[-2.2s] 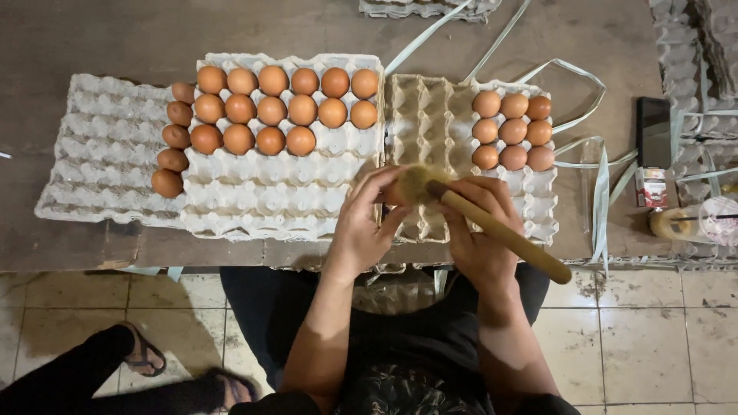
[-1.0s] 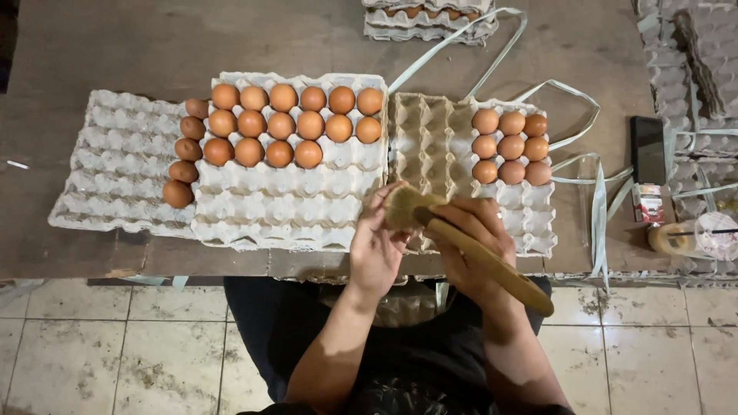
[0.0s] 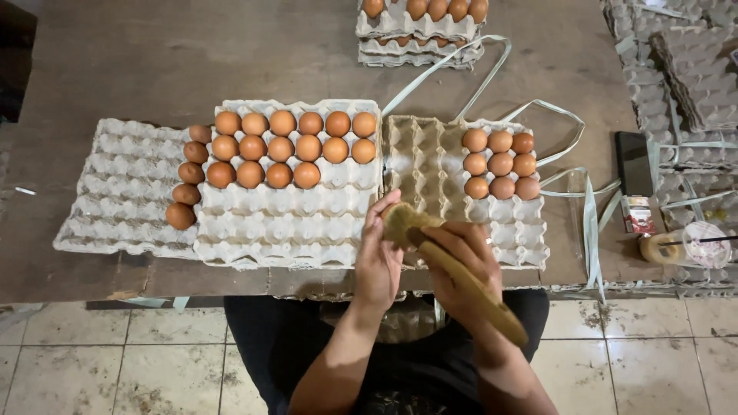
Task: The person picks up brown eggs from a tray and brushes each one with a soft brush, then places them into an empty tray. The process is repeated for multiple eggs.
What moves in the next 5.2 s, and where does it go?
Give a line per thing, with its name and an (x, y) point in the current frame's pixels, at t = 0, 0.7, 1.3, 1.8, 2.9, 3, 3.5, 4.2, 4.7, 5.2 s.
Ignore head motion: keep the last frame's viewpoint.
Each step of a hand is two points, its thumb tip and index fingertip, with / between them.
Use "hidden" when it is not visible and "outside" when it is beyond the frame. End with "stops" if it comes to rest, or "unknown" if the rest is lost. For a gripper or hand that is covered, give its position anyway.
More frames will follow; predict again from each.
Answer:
wooden-handled brush: (453, 270) (446, 271) (462, 263) (515, 232) (477, 172) (485, 170) (461, 203) (447, 252) (445, 254) (440, 274)
brown egg: (394, 218) (391, 215) (397, 226) (337, 177) stops
brown egg: (476, 188) (476, 188) (476, 188) (476, 188) (475, 187) (473, 186) (403, 226) (377, 219) stops
left hand: (379, 222)/(401, 197) (374, 219)/(396, 195) (383, 223)/(404, 207) (350, 191)/(333, 165) (371, 218)/(369, 207) (381, 223)/(379, 210) (422, 234)/(414, 204) (368, 225)/(376, 201) (363, 221)/(379, 195) (359, 218)/(378, 191)
right hand: (424, 247)/(422, 248) (414, 254)/(410, 254) (430, 236)/(427, 239) (483, 221)/(491, 213) (472, 188)/(486, 182) (474, 190)/(488, 185) (433, 219)/(424, 209) (412, 236)/(416, 223) (409, 240)/(412, 236) (401, 253)/(405, 233)

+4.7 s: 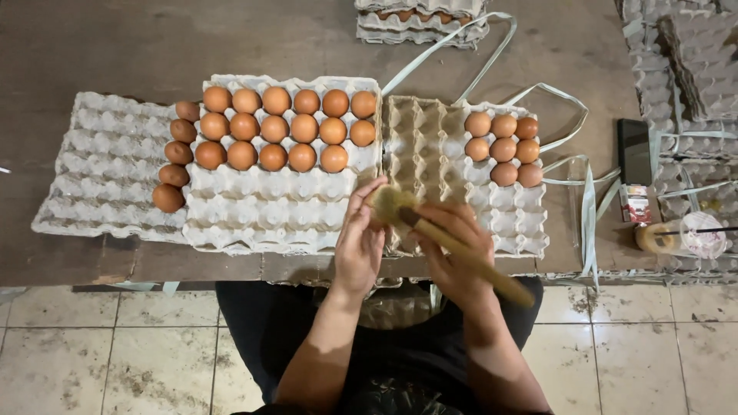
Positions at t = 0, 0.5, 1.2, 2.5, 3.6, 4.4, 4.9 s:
wooden-handled brush: (450, 244) (444, 265) (444, 265) (442, 269) (458, 264) (471, 226) (527, 221)
brown egg: (379, 204) (375, 203) (380, 202) (376, 212) (399, 200) (362, 163) (367, 161)
left hand: (364, 209)/(381, 181) (361, 205)/(380, 177) (367, 207)/(390, 187) (354, 210)/(376, 191) (402, 222)/(382, 175) (373, 175)/(359, 147) (371, 173)/(365, 156)
right hand: (412, 230)/(416, 226) (404, 243)/(409, 222) (408, 246)/(409, 242) (403, 250)/(402, 253) (421, 239)/(417, 242) (453, 228)/(449, 223) (494, 205)/(506, 196)

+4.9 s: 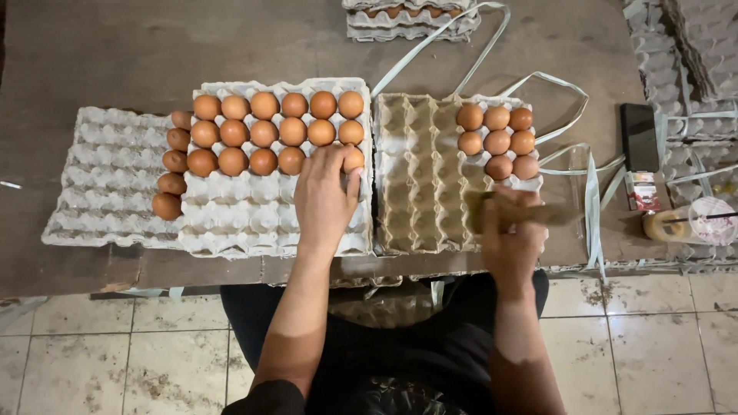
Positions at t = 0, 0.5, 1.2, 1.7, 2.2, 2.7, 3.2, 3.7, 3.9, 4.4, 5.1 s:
wooden-handled brush: (519, 213) (499, 148) (485, 165) (475, 188) (474, 230) (450, 253) (443, 244) (419, 252) (417, 262) (429, 243) (454, 250)
brown egg: (498, 167) (495, 168) (453, 187) (360, 201) (371, 196) (376, 205) (376, 203) (361, 201) (365, 200) (371, 202) (374, 206)
left hand: (358, 172)/(350, 154) (328, 172)/(337, 150) (429, 225)/(409, 174) (350, 202)/(375, 182) (364, 198)/(377, 166) (359, 211)/(384, 176) (355, 202)/(380, 182) (340, 194)/(363, 180) (347, 198)/(366, 179) (353, 203)/(369, 183) (353, 200)/(375, 189)
right hand: (485, 198)/(496, 189) (488, 176)/(510, 165) (452, 193)/(475, 191) (457, 180)/(437, 174) (422, 227)/(430, 210) (414, 234)/(407, 233) (406, 225)/(407, 222) (397, 239)/(377, 234) (391, 243)/(378, 240) (410, 222)/(400, 221) (411, 226)/(418, 224)

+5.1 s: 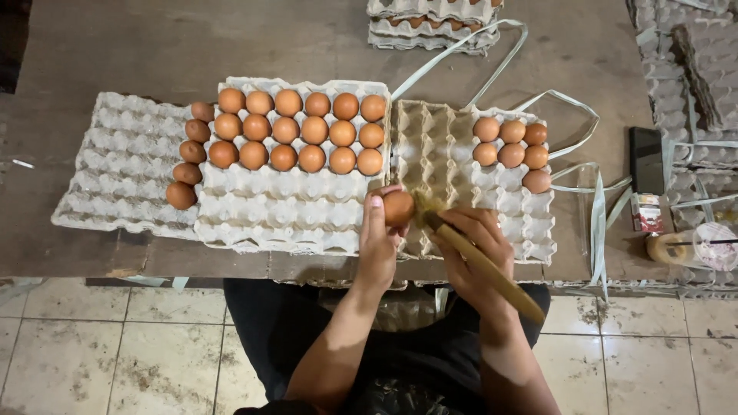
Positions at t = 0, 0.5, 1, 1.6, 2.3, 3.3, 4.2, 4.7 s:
wooden-handled brush: (475, 256) (468, 237) (563, 228) (546, 162) (462, 204) (471, 241) (477, 243) (490, 243)
brown egg: (397, 207) (198, 183) (217, 181) (220, 179) stops
brown egg: (536, 181) (536, 181) (536, 181) (536, 179) (424, 212) (402, 203) (410, 209) (416, 207)
left hand: (375, 200)/(397, 191) (220, 184)/(188, 173) (230, 182)/(206, 174) (223, 182)/(187, 171) (442, 224)/(445, 181) (389, 200)/(406, 181) (400, 208)/(414, 193) (398, 203)/(422, 191)
right hand: (433, 230)/(440, 228) (445, 228)/(448, 224) (521, 208)/(530, 199) (526, 180)/(551, 186) (423, 226)/(435, 198) (431, 221)/(434, 225) (447, 219)/(442, 229) (455, 224)/(453, 227)

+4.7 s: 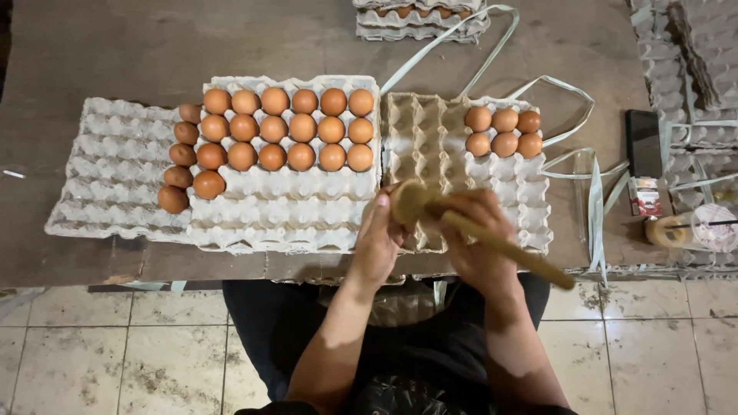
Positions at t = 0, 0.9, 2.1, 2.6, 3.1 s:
wooden-handled brush: (479, 234) (448, 230) (501, 229) (492, 235) (473, 209)
brown egg: (402, 202) (397, 196) (405, 203) (394, 198) (223, 183)
left hand: (385, 198)/(409, 185) (410, 217)/(394, 170) (402, 220)/(398, 182) (386, 208)/(385, 182) (239, 188)/(207, 172)
right hand: (443, 216)/(441, 220) (427, 214)/(420, 210) (448, 213)/(455, 204) (453, 210)/(448, 214) (450, 214)/(460, 204)

